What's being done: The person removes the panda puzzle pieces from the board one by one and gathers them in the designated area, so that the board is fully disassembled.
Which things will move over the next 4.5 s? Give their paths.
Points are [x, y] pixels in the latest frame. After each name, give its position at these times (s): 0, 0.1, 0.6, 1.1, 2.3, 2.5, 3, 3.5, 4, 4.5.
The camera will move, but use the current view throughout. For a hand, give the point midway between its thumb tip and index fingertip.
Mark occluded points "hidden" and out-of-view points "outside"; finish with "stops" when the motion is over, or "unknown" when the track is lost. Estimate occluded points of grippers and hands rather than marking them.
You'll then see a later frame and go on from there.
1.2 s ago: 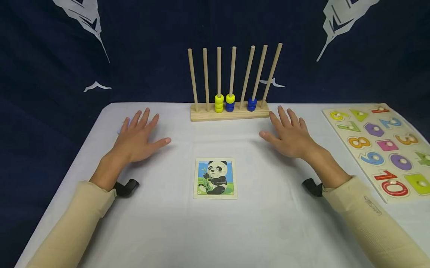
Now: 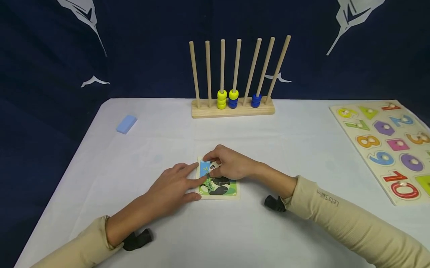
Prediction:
blue sky corner puzzle piece: [206, 166] [206, 166] [206, 166] [206, 166] [207, 165] [206, 165] [208, 163] [220, 163] [240, 165] [256, 164]
right hand: [212, 168] [212, 168] [213, 171] [211, 169] [213, 165] [213, 164] [215, 161] [226, 162] [247, 163] [262, 164]

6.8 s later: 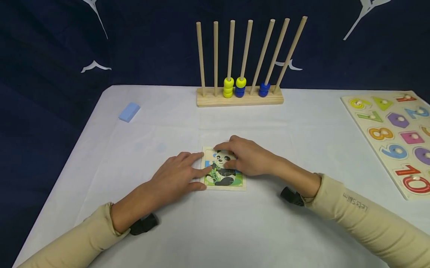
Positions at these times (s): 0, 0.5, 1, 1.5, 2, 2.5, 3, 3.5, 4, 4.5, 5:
panda eyes puzzle piece: [223, 157] [223, 157] [223, 157] [223, 155] [223, 155] [224, 154] [229, 154] [236, 155] [240, 154] [253, 154] [274, 155]
right hand: [224, 159] [224, 160] [224, 160] [226, 157] [226, 157] [228, 155] [235, 155] [245, 157] [248, 155] [260, 156] [280, 157]

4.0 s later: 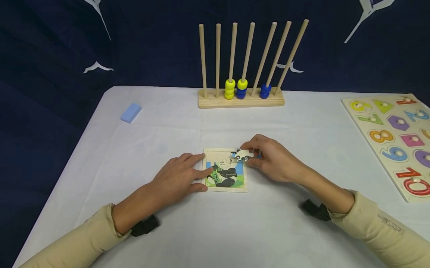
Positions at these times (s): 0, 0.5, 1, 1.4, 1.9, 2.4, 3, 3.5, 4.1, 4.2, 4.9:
panda eyes puzzle piece: [242, 155] [255, 156] [275, 156] [281, 158] stops
right hand: [249, 156] [261, 157] [281, 159] [286, 160] [287, 160] [287, 159] [282, 156] [257, 158] [238, 166] stops

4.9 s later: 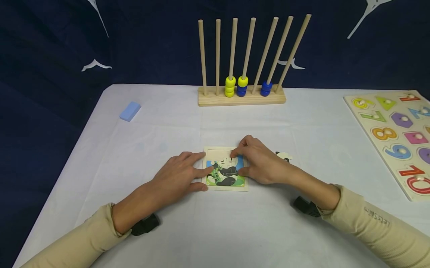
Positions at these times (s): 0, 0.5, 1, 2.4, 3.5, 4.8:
panda ear and sky corner puzzle piece: [239, 158] [238, 158] [237, 156] [241, 157] [276, 162] [302, 159]
right hand: [240, 165] [240, 164] [239, 157] [245, 157] [280, 163] [306, 160]

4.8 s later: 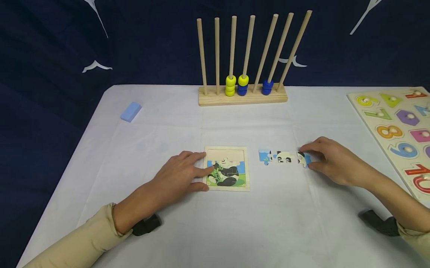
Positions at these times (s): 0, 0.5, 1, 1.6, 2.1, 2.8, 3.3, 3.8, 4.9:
bamboo and grass edge puzzle piece: [214, 167] [214, 167] [214, 167] [214, 167] [214, 167] [214, 165] [214, 165] [214, 164] [235, 161]
right hand: [308, 159] [304, 159] [269, 165] [224, 169] [218, 171] [217, 169] [217, 168] [216, 165] [240, 162]

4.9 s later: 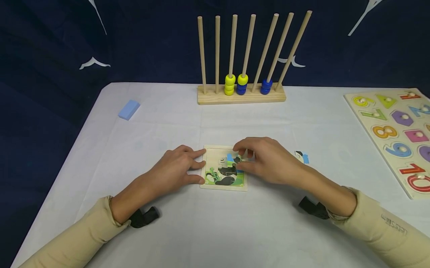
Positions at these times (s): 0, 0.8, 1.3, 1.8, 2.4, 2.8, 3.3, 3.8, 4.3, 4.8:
bamboo and grass edge puzzle piece: [234, 160] [262, 166] [268, 170] [267, 169] [267, 169] [266, 169] hidden hidden hidden hidden
right hand: [240, 161] [266, 168] [272, 171] [270, 172] [270, 172] [268, 172] [244, 171] [229, 170] stops

